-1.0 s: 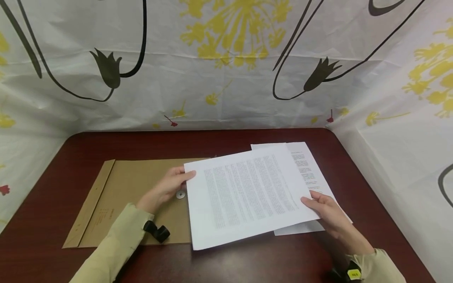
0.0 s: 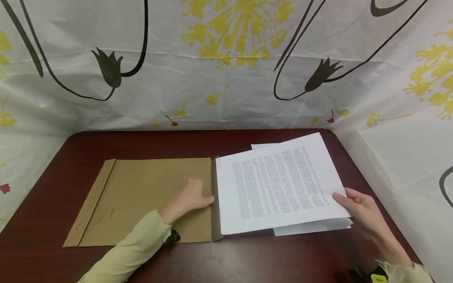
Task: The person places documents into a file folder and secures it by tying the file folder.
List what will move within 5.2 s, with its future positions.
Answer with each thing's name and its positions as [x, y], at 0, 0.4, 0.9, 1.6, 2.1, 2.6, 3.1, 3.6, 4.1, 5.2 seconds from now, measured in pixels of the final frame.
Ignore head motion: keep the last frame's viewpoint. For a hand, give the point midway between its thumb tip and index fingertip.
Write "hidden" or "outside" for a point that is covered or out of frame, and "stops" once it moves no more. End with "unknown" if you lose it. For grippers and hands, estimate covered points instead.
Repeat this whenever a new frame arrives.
white printed document: [278, 186] [273, 185] [268, 185] [261, 178] [252, 178] [239, 187] [234, 189] [227, 192] [224, 192] [222, 192]
right hand: [336, 193] [333, 191] [326, 188] [315, 184] [309, 189] [289, 200] [281, 204] [270, 207] [260, 209] [242, 210]

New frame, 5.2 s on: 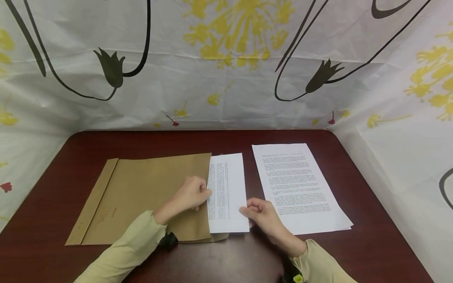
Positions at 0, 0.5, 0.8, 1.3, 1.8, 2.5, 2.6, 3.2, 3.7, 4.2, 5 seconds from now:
white printed document: [224, 193] [223, 192] [220, 192] [218, 194] [219, 195] [213, 193] [212, 190] [209, 180] [207, 179] [207, 177] hidden
right hand: [244, 210] [240, 208] [234, 208] [228, 208] [232, 209] [220, 207] [218, 207] [209, 207] [207, 207] [208, 209] [236, 205]

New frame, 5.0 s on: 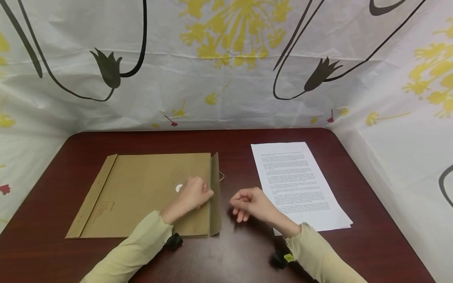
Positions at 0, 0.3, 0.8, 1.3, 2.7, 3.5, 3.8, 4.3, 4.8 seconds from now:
white printed document with a curled corner: [294, 183] [294, 183] [294, 183] [294, 183] [294, 186] [294, 189] [295, 185] [286, 178] [266, 176]
left hand: [210, 194] [215, 188] [251, 182] [265, 184] [271, 192] [271, 196] [269, 193] [259, 186] [236, 184]
right hand: [235, 204] [260, 196] [295, 191] [317, 189] [333, 194] [327, 190] [326, 185] [320, 180] [301, 178]

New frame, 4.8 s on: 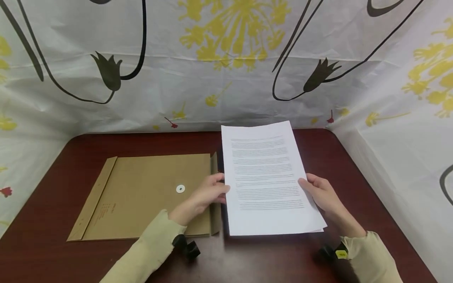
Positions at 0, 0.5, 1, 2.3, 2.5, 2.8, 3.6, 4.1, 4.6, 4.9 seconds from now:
white printed document with a curled corner: [266, 177] [250, 179] [239, 179] [230, 188] [233, 182] [241, 171] [235, 174] [233, 180] [231, 185] [231, 184]
left hand: [236, 185] [220, 188] [208, 189] [197, 180] [198, 180] [199, 182] [196, 179] [195, 180] [193, 176] [191, 176]
right hand: [301, 178] [287, 180] [276, 182] [271, 190] [275, 187] [280, 183] [283, 186] [296, 181] [291, 192] [289, 193]

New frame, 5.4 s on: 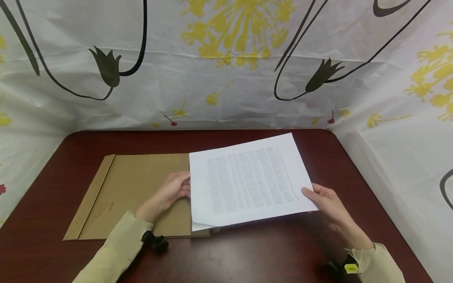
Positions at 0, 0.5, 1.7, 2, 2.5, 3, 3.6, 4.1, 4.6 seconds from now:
white printed document with a curled corner: [249, 182] [267, 178] [270, 180] [270, 182] [276, 177] [265, 170] [256, 173] [251, 175] [237, 186]
left hand: [197, 177] [203, 191] stops
right hand: [305, 188] [324, 186] [325, 183] [323, 183] [334, 174] [317, 165] [307, 172] [306, 183] [281, 201]

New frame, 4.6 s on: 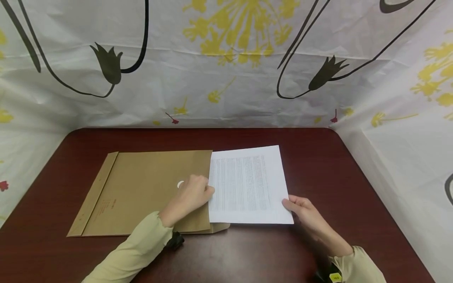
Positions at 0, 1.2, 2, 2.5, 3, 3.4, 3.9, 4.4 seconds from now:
white printed document with a curled corner: [239, 185] [228, 187] [223, 190] [221, 190] [216, 185] [214, 179] [213, 178] [215, 168]
right hand: [283, 201] [260, 198] [239, 200] [231, 198] [222, 198] [219, 196] [221, 197] [223, 201]

